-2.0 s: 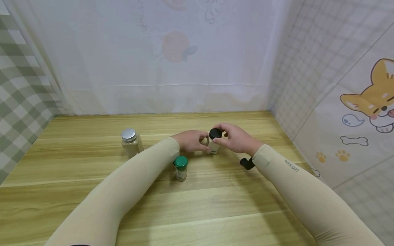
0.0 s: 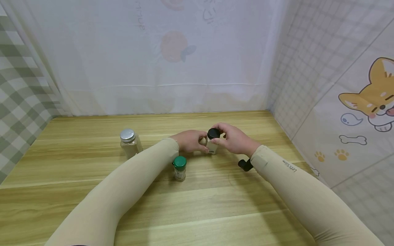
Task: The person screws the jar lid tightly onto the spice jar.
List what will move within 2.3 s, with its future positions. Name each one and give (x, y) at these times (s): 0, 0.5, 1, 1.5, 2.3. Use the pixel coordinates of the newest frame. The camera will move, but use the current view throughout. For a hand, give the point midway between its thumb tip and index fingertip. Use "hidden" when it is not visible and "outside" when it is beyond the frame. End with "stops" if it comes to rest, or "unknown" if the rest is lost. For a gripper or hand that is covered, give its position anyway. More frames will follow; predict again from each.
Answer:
left hand: (212, 149) (212, 148) (212, 149) (212, 145) (200, 123)

